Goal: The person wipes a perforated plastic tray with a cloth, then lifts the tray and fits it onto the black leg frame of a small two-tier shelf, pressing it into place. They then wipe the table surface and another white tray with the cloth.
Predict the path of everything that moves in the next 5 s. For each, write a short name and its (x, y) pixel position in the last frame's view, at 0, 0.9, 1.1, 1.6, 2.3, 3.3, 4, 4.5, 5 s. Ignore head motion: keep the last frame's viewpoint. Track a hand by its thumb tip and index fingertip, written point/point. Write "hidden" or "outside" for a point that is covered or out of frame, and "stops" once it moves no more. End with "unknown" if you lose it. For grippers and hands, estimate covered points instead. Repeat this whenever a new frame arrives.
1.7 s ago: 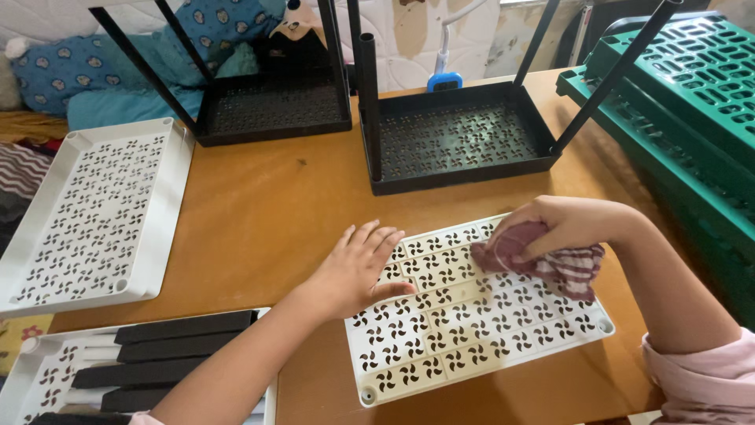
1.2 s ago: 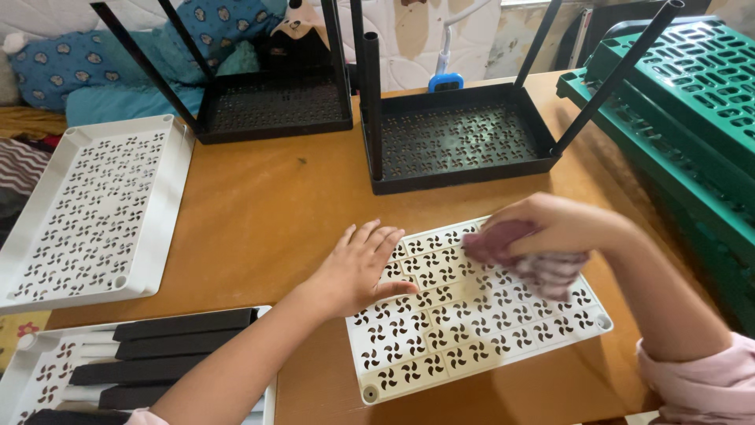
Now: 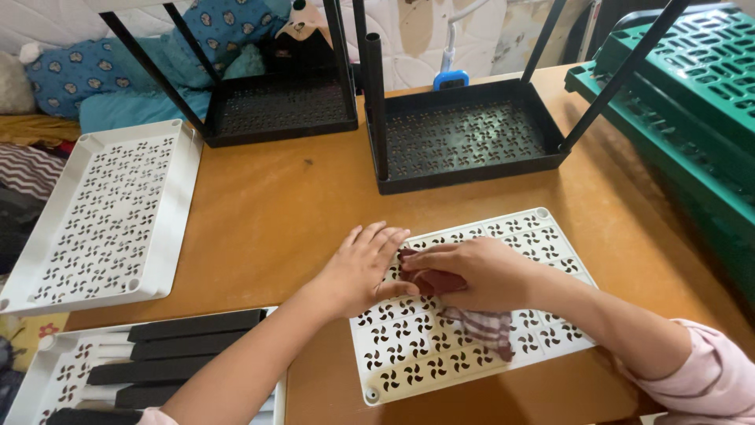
maroon checked cloth: (462, 305) (473, 314) (477, 308) (542, 261) (479, 288) (516, 292) (507, 280) (467, 298) (545, 276)
right hand: (441, 301)/(401, 265) (456, 316)/(421, 291) (463, 306)/(426, 283) (522, 271)/(488, 254) (464, 286)/(423, 254) (489, 299)/(455, 268) (488, 283)/(457, 254) (449, 297)/(414, 267) (517, 285)/(486, 252)

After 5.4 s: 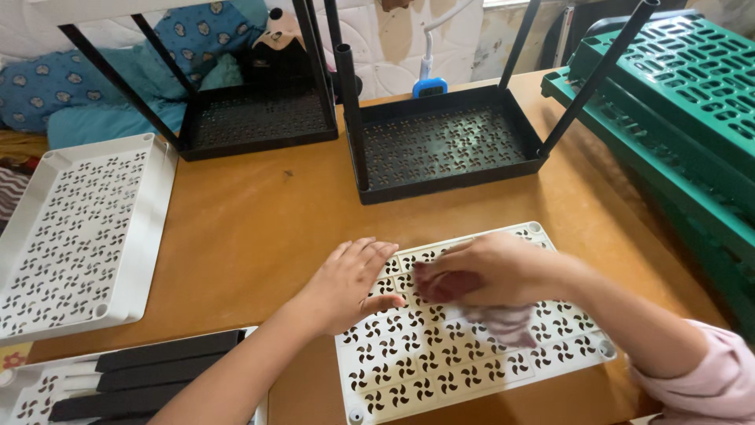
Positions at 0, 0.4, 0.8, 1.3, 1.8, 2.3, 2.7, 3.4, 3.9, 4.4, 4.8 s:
maroon checked cloth: (474, 301) (457, 309) (528, 282) (446, 316) (516, 263) (485, 353) (445, 337) (489, 298) (437, 302) (504, 269) (511, 245)
left hand: (404, 304)/(388, 242) (401, 305)/(387, 243) (402, 303)/(388, 241) (400, 304)/(386, 238) (398, 301)/(387, 239) (403, 306)/(393, 245) (397, 290)/(387, 239) (402, 292)/(387, 239) (400, 300)/(386, 239) (401, 293)/(386, 239) (399, 287)/(380, 236)
right hand: (449, 302)/(417, 274) (442, 309)/(404, 280) (506, 289)/(474, 272) (428, 309)/(400, 277) (490, 256)/(470, 236) (457, 355)/(429, 328) (415, 326)/(398, 298) (454, 297)/(440, 264) (422, 301)/(408, 268) (483, 270)/(455, 242) (493, 244)/(469, 213)

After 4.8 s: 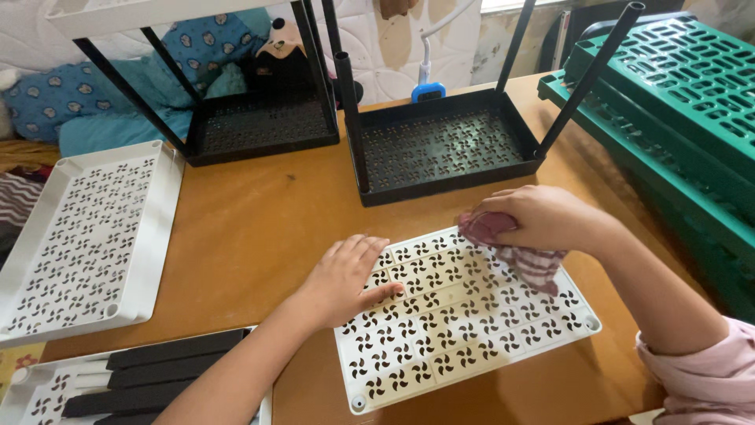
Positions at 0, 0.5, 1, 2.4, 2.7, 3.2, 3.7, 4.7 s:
maroon checked cloth: (510, 244) (442, 292) (561, 249) (485, 271) (557, 241) (519, 248) (575, 236) (584, 252)
right hand: (492, 244)/(468, 214) (432, 301)/(402, 279) (531, 255)/(520, 232) (468, 273)/(436, 237) (519, 245)/(502, 219) (497, 256)/(470, 228) (550, 242)/(531, 224) (561, 260)/(532, 245)

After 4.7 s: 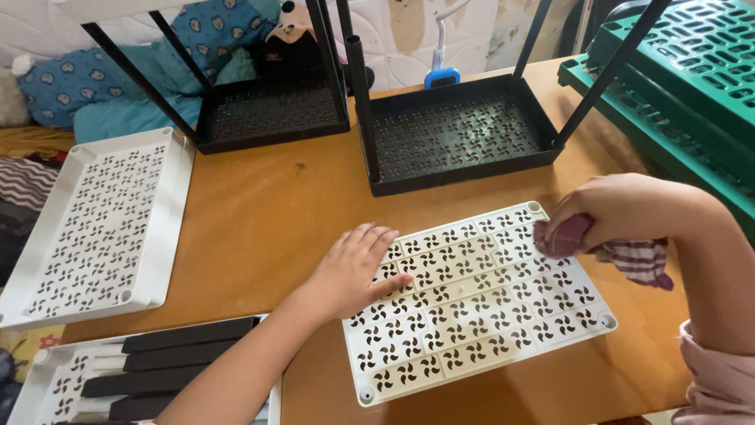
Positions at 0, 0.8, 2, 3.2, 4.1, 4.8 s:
maroon checked cloth: (602, 246) (482, 307) (407, 296) (373, 302) (429, 340) (560, 220)
left hand: (409, 278)/(391, 229) (398, 261)/(393, 233) (374, 211)/(388, 214) (345, 197)/(383, 210) (398, 248)/(387, 227) (407, 260)/(380, 222)
right hand: (577, 254)/(546, 238) (445, 308)/(424, 290) (423, 282)/(397, 274) (367, 285)/(356, 260) (447, 362)/(417, 335) (544, 206)/(543, 175)

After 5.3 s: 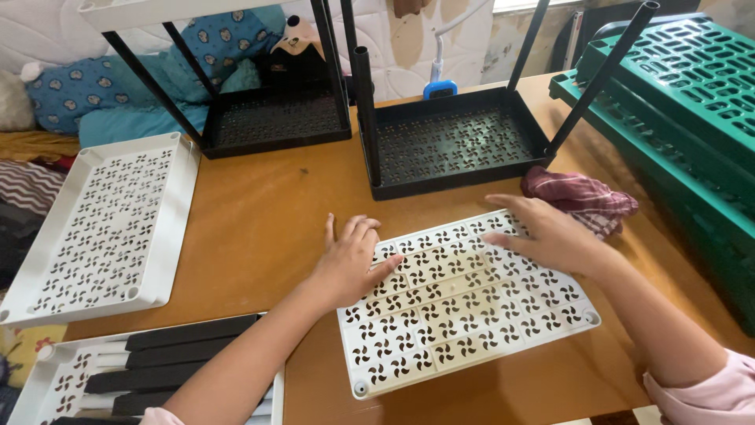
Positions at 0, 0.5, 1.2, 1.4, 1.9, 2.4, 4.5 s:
white perforated plastic tray: (462, 301) (464, 306) (463, 309) (463, 307) (466, 302) (473, 266) (510, 185)
black shelf tray with four upright legs: (455, 141) (455, 142) (460, 162) (464, 161) (462, 160) (462, 160) (486, 192)
left hand: (397, 259)/(373, 241) (401, 261)/(377, 229) (399, 263)/(374, 247) (403, 261)/(370, 234) (390, 264)/(337, 263) (369, 241)/(339, 229) (360, 207)/(359, 195)
right hand: (489, 238)/(492, 198) (469, 196)/(471, 159) (474, 213)/(474, 191) (494, 218)/(499, 197) (509, 241)/(528, 217) (541, 208)/(569, 163) (739, 191)/(745, 201)

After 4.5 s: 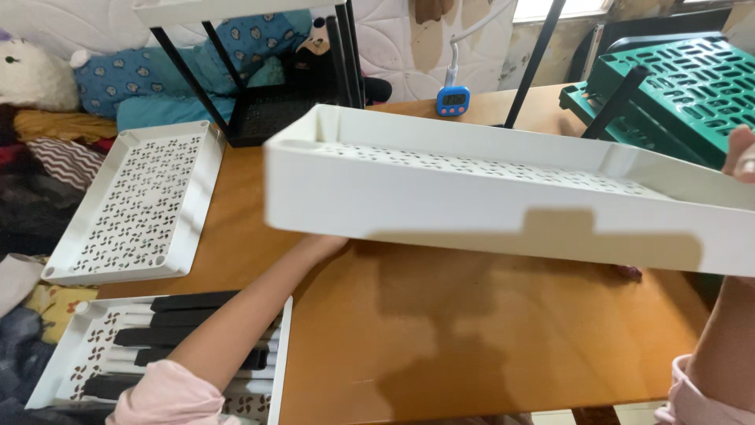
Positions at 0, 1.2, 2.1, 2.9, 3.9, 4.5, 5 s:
white perforated plastic tray: (513, 189) (471, 106) (444, 108) (434, 106) (434, 111) (439, 106) (431, 113)
black shelf tray with four upright legs: (490, 195) (416, 219) stops
left hand: (369, 202)/(369, 190) (267, 141)/(264, 117) (291, 89)/(280, 53) (284, 79)/(273, 48) (284, 73)/(275, 49) (287, 69)/(269, 50) (283, 84)/(270, 52)
right hand: (732, 207)/(736, 217) (643, 160)/(678, 165) (572, 155)/(586, 125) (598, 141)/(603, 108) (614, 183)/(618, 133) (616, 180)/(629, 118) (603, 180)/(615, 130)

